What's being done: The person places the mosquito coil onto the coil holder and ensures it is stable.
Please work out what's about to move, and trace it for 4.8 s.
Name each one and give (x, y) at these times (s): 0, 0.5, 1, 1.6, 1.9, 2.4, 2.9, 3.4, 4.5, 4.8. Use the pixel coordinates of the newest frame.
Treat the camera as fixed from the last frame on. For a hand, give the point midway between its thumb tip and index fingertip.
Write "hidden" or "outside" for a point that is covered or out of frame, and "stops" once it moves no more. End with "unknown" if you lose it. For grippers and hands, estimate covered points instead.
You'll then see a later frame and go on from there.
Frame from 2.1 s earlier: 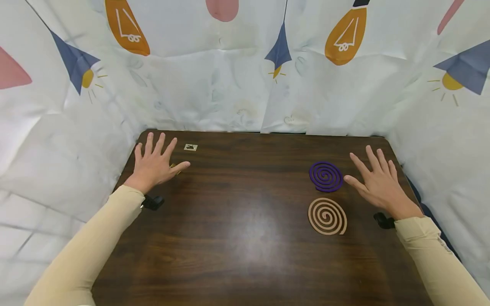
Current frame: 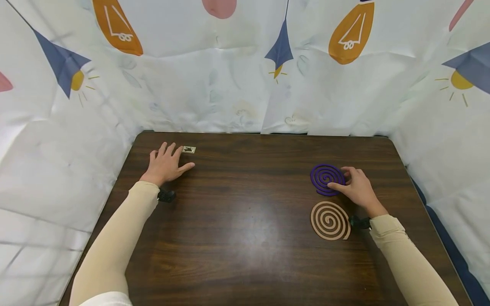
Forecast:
purple mosquito coil: (328, 179) (328, 179) (327, 180) (328, 180) (329, 180) (329, 178) (330, 178) (332, 175) (328, 169) (321, 165)
silver metal coil holder: (189, 150) (190, 149) (191, 151) (194, 151) (196, 152) (199, 152) (203, 154) (209, 155) (230, 161) (236, 161)
left hand: (178, 155) (182, 156) (185, 159) (187, 160) (189, 160) (193, 161) (197, 162) (203, 164) (222, 172) (229, 171)
right hand: (330, 177) (329, 178) (329, 179) (330, 176) (329, 175) (328, 173) (325, 171) (327, 168) (321, 160) (315, 157)

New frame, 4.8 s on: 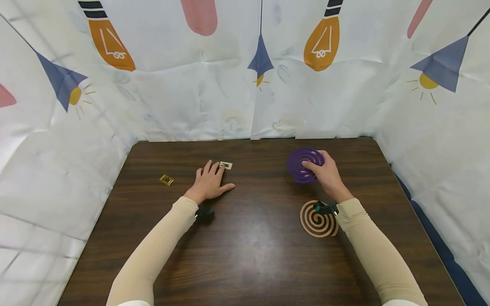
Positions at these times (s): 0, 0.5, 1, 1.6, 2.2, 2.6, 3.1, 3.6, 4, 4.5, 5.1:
purple mosquito coil: (305, 165) (297, 163) (290, 163) (280, 162) (269, 162) (263, 162) (257, 162) (250, 162) (247, 162) stops
silver metal coil holder: (226, 165) (233, 164) (235, 164) stops
left hand: (220, 176) (229, 174) stops
right hand: (300, 158) (292, 157) (284, 156) (274, 156) (263, 156) (258, 155) (251, 155) (245, 156) (241, 156) (238, 157) (238, 158)

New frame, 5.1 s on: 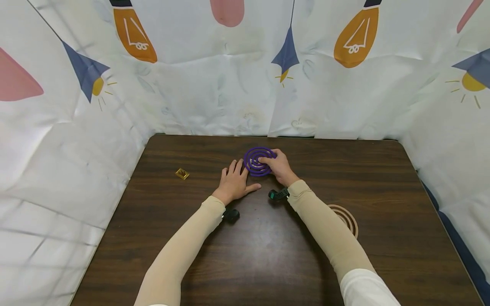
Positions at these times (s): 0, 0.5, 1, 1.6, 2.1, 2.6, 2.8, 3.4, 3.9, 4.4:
right hand: (255, 155) (254, 155) (254, 155) (256, 153) (255, 153) (257, 152) (260, 152) (269, 153) (272, 156) (277, 156)

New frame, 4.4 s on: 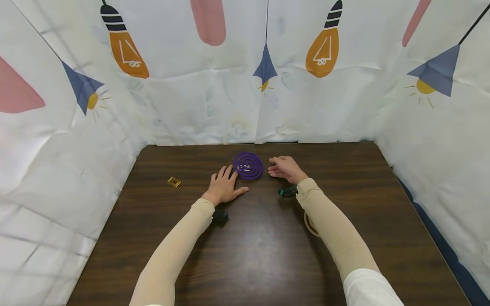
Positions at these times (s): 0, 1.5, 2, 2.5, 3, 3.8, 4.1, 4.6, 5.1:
tan mosquito coil: (311, 225) (311, 225) (311, 225) (311, 225) (311, 225) (311, 225) (311, 225) (311, 225) (319, 218)
right hand: (264, 160) (292, 161) (307, 166) (322, 177) (328, 188) (327, 203) (325, 207) (323, 212) (322, 212)

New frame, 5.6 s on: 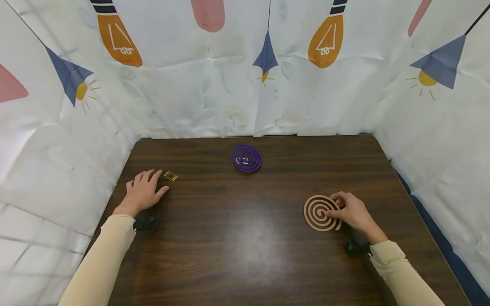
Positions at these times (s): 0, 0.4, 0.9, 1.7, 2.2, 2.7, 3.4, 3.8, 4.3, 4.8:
tan mosquito coil: (323, 212) (323, 213) (323, 213) (323, 210) (324, 206) (323, 202) (319, 197) (317, 195) (315, 193) (312, 191)
gold metal coil holder: (171, 176) (171, 176) (172, 177) (172, 178) (173, 180) (176, 181) (179, 183) (183, 182) (188, 183) (193, 184)
left hand: (154, 180) (158, 180) (159, 182) (159, 185) (160, 187) (163, 189) (167, 191) (170, 192) (176, 192) unknown
right hand: (322, 209) (322, 208) (321, 209) (323, 207) (319, 202) (317, 199) (313, 192) (311, 190) (310, 189) (306, 186)

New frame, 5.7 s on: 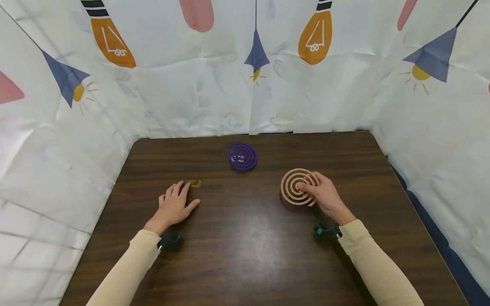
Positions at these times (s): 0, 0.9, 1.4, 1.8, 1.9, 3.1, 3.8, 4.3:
tan mosquito coil: (299, 186) (286, 183) (279, 182) (272, 181) (271, 181) (260, 182) (251, 185) (246, 187)
gold metal coil holder: (195, 184) (201, 183) (207, 184) (212, 184) (214, 184) (223, 189) (228, 191) (230, 192)
right hand: (294, 182) (280, 179) (274, 178) (267, 178) (266, 177) (254, 178) (244, 181) (239, 184)

